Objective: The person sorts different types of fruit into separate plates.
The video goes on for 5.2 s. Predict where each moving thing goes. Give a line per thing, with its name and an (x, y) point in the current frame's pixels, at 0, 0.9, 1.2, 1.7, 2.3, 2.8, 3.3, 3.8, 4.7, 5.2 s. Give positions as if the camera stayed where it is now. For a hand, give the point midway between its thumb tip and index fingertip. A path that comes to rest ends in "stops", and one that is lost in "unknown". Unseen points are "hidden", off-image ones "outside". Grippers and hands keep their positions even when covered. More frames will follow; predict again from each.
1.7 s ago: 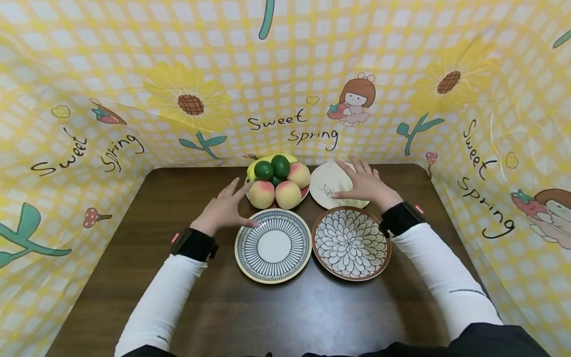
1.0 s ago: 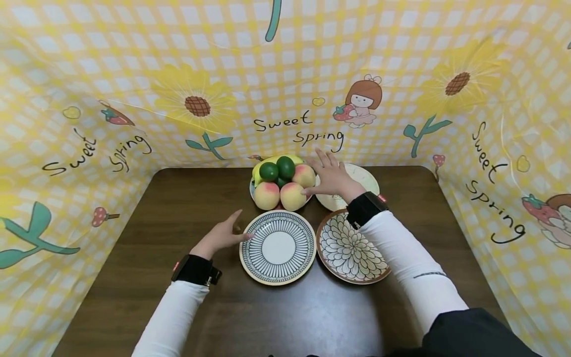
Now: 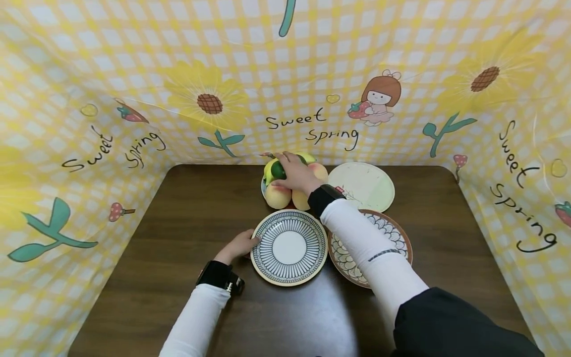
green avocado: (278, 171) (277, 168) (277, 167) (288, 178) (291, 221) (296, 226) stops

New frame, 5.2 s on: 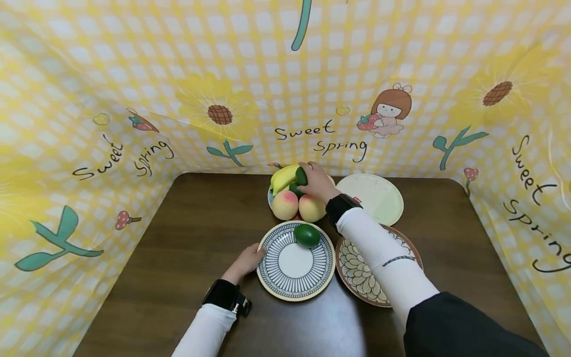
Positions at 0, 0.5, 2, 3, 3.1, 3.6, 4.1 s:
green avocado: (302, 177) (301, 176) (306, 188) (305, 261) stops
right hand: (290, 174) (290, 175) (293, 186) (291, 261) (292, 263) (295, 268) (294, 269)

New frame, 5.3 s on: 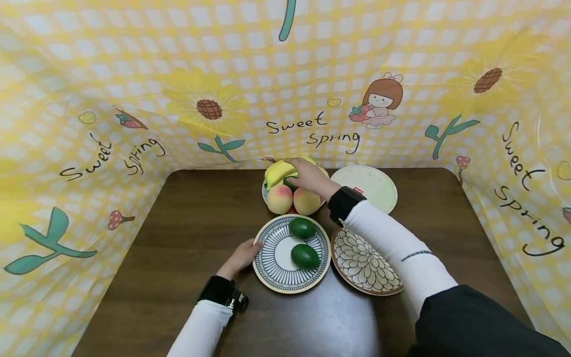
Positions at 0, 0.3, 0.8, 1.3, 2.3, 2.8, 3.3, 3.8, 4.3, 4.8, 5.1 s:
green avocado: (291, 183) (291, 183) (288, 180) (289, 178) (299, 170) (277, 220) (272, 252) (272, 255) (272, 255) (271, 244) (271, 244)
right hand: (277, 171) (281, 177) (281, 184) (283, 182) (286, 170) (264, 218) (261, 251) (262, 255) (262, 254) (285, 245) (353, 226)

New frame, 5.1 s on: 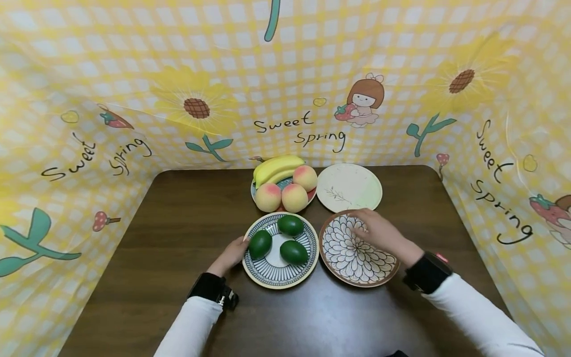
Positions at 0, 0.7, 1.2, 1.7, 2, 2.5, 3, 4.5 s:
yellow-pink peach: (269, 197) (269, 197) (269, 197) (269, 197) (269, 197) (271, 196) (271, 196) (291, 186)
left hand: (242, 238) (242, 238) (227, 219) (256, 175) (270, 184) (272, 192) (271, 193) (291, 182)
right hand: (340, 222) (381, 246) stops

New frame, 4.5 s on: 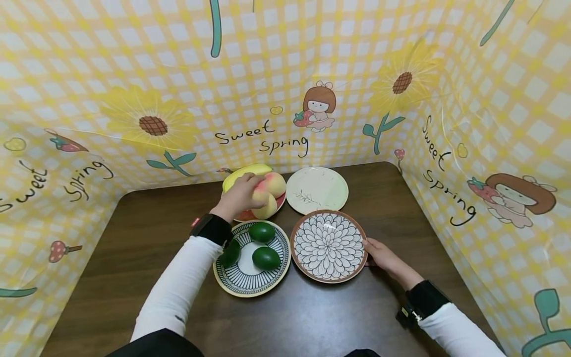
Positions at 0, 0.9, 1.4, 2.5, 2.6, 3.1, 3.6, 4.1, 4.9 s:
yellow-pink peach: (258, 193) (328, 217) (344, 229) stops
left hand: (258, 190) (327, 215) (342, 227) (345, 233) (346, 232) (345, 222) (309, 185) (261, 183) (264, 199)

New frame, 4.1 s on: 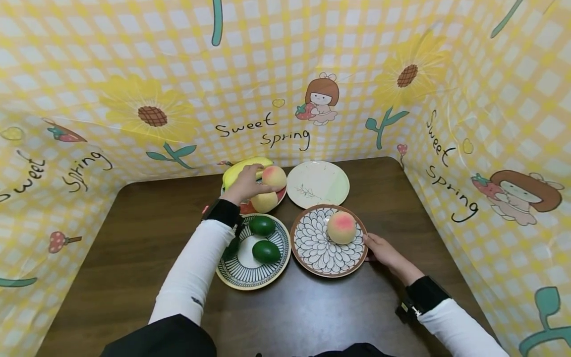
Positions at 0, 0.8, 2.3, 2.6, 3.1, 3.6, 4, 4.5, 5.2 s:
yellow-pink peach: (264, 199) (265, 198) (266, 189) (275, 186) (295, 198) (314, 213) (330, 239) (339, 255) (340, 255)
left hand: (261, 177) (264, 193) (262, 182) (270, 181) (290, 192) (308, 211) (325, 236) (335, 252) (336, 253)

